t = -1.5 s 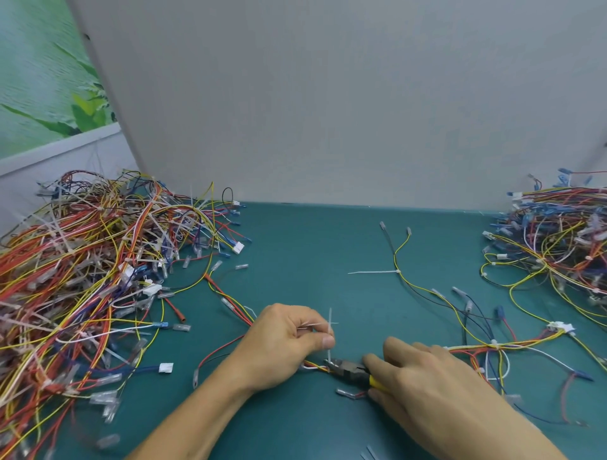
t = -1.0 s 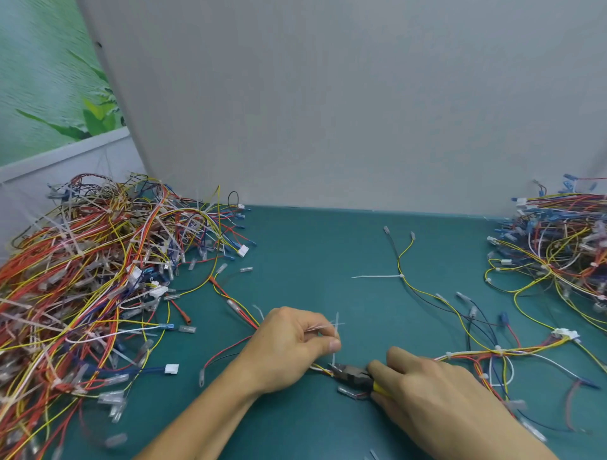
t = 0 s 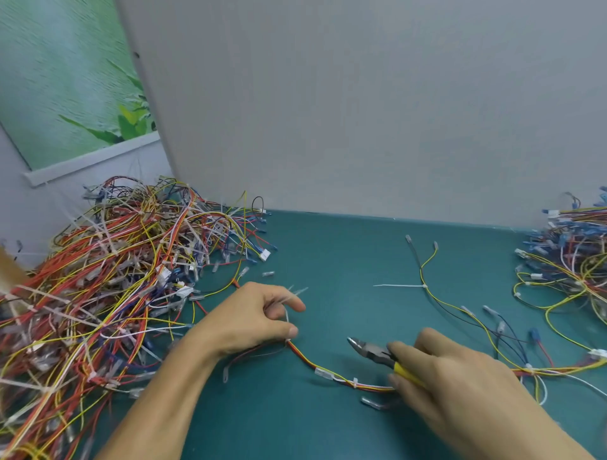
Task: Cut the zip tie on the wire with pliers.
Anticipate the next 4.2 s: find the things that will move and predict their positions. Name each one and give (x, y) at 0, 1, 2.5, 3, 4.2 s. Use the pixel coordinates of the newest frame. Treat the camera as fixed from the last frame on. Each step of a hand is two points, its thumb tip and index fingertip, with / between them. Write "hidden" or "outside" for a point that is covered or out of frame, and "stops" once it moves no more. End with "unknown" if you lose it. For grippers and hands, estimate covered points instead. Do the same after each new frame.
yellow-handled cutting pliers: (391, 361) (317, 351) (444, 328) (409, 312) (417, 332)
multicolored wire harness: (384, 389) (433, 380) (396, 407) (391, 414) (391, 414)
bunch of white zip tie tails: (289, 298) (287, 303) (328, 271) (367, 300) (365, 290)
left hand: (297, 330)/(302, 313) (302, 319)/(294, 325) (337, 288)/(354, 291) (387, 328)/(387, 326) (371, 295)/(367, 313)
right hand: (379, 367)/(392, 343) (308, 351)/(331, 351) (452, 337)/(447, 328) (414, 324)/(406, 313) (401, 344)/(430, 336)

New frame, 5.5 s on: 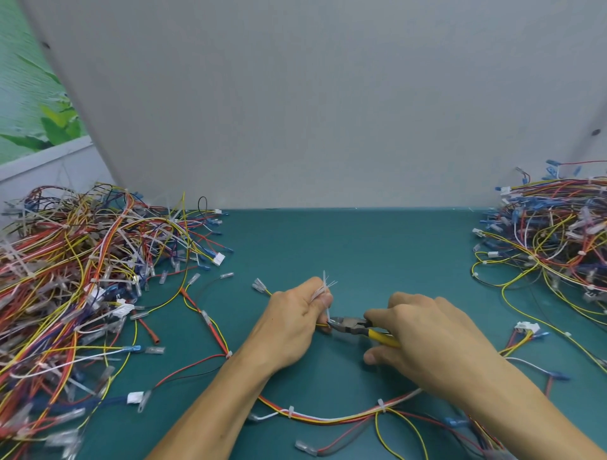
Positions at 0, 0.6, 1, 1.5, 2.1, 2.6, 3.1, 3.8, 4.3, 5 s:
yellow-handled cutting pliers: (367, 331) (364, 335) (365, 337) (380, 315) (386, 311) (466, 317) (424, 300) (503, 241) (500, 243) (537, 259)
multicolored wire harness: (355, 416) (354, 418) (354, 417) (356, 411) (356, 411) (356, 411) (355, 411) (372, 328) (369, 329) (377, 244)
bunch of white zip tie tails: (322, 288) (323, 292) (323, 290) (368, 339) (355, 414) outside hidden hidden hidden hidden
left hand: (326, 292)/(321, 312) (326, 293)/(329, 315) (323, 290)/(323, 312) (354, 337)/(362, 352) outside (271, 335)/(225, 356) (267, 333)/(263, 338) (305, 253)/(310, 243) (301, 253)/(305, 244) (266, 225)/(264, 219)
right hand: (353, 342)/(368, 317) (352, 345)/(365, 329) (351, 350)/(371, 335) (367, 319)/(384, 308) (373, 321)/(386, 302) (480, 337)/(500, 344) (445, 320)/(440, 302) (461, 252)/(469, 252) (452, 250)/(462, 249) (495, 232)/(498, 234)

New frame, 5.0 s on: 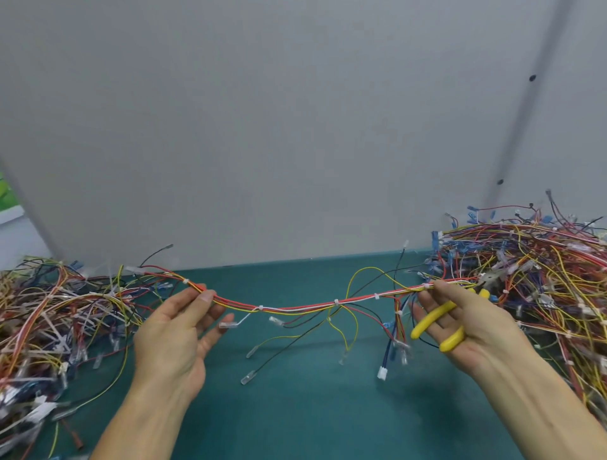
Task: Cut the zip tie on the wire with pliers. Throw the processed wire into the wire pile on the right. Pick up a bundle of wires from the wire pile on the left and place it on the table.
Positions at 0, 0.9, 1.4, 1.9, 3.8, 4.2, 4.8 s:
yellow-handled cutting pliers: (465, 305) (407, 293) (422, 279) hidden hidden (345, 377) (351, 386)
multicolored wire harness: (318, 306) (332, 397) (341, 362) hidden hidden hidden hidden
left hand: (211, 293)/(207, 288) (258, 305)/(262, 296) (255, 314)/(231, 304) unknown
right hand: (427, 281)/(429, 283) (383, 304)/(390, 311) (415, 286)/(412, 274) unknown

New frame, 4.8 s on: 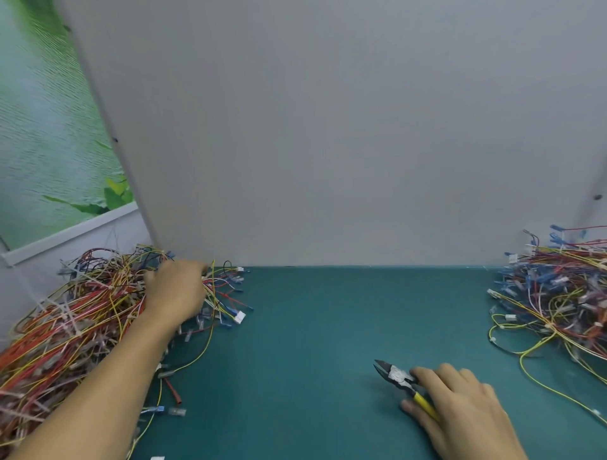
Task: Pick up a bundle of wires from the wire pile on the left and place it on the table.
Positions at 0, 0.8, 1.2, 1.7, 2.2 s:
yellow-handled cutting pliers: (414, 394) (414, 393) (484, 345) (457, 335) (559, 336)
multicolored wire harness: (211, 289) (277, 231) (268, 337) (329, 384) (386, 368)
left hand: (188, 281)/(206, 267) (279, 217)/(280, 215) (348, 282)/(349, 281) (422, 350)/(440, 327) (279, 331)/(276, 312)
right hand: (407, 382)/(413, 384) (407, 444)/(418, 404) (450, 344)/(456, 356) (411, 325)/(415, 338) (510, 323)/(527, 317)

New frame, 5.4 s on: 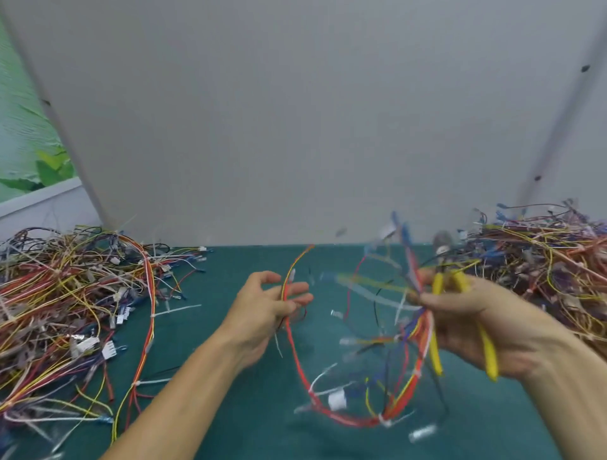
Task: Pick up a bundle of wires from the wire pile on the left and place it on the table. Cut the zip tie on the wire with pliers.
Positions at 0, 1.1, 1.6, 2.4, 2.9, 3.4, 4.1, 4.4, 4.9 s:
yellow-handled cutting pliers: hidden (409, 365) (542, 285) (483, 246) (531, 284) outside (425, 249) (374, 241) (450, 290)
multicolored wire harness: hidden (331, 436) (338, 278) (337, 328) (364, 321) (315, 346) (314, 345) (314, 345) (328, 358)

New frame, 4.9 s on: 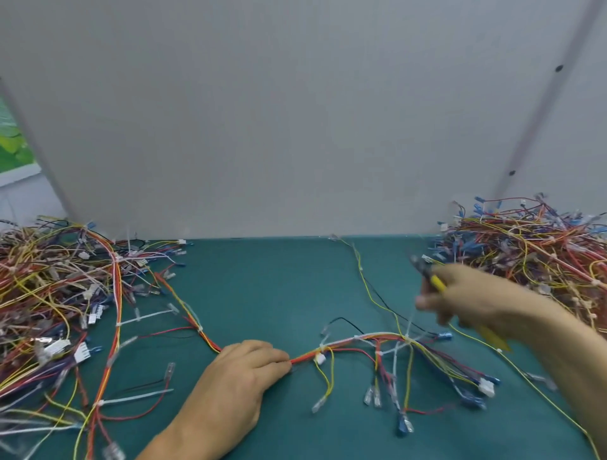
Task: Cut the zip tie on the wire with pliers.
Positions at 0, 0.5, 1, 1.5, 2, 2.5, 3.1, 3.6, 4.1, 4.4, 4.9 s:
yellow-handled cutting pliers: (435, 281) (461, 359) (387, 348) (396, 339) (424, 321) (460, 319) (467, 314) (462, 329) (451, 350) (448, 366) (444, 369)
multicolored wire harness: (318, 351) (335, 368) (301, 407) (301, 399) (314, 374) (368, 362) (368, 366) (363, 374) (340, 379) (340, 379) (368, 376)
left hand: (265, 380)/(292, 379) (235, 307)/(207, 316) (232, 320)/(231, 306) (241, 319)/(238, 294) (239, 321)/(221, 270) (368, 387)/(377, 353) (363, 398)/(375, 356) (375, 420)/(371, 366) (355, 332)/(364, 331) (396, 337)/(399, 322) (399, 343)/(402, 347)
right hand: (414, 302)/(427, 302) (450, 382)/(464, 371) (396, 339)/(375, 344) (396, 336)/(371, 330) (435, 321)/(421, 305) (448, 351)/(438, 322) (447, 313)/(452, 340) (454, 338)/(463, 354) (446, 359)/(466, 360) (444, 372)/(456, 366) (446, 375)/(451, 364)

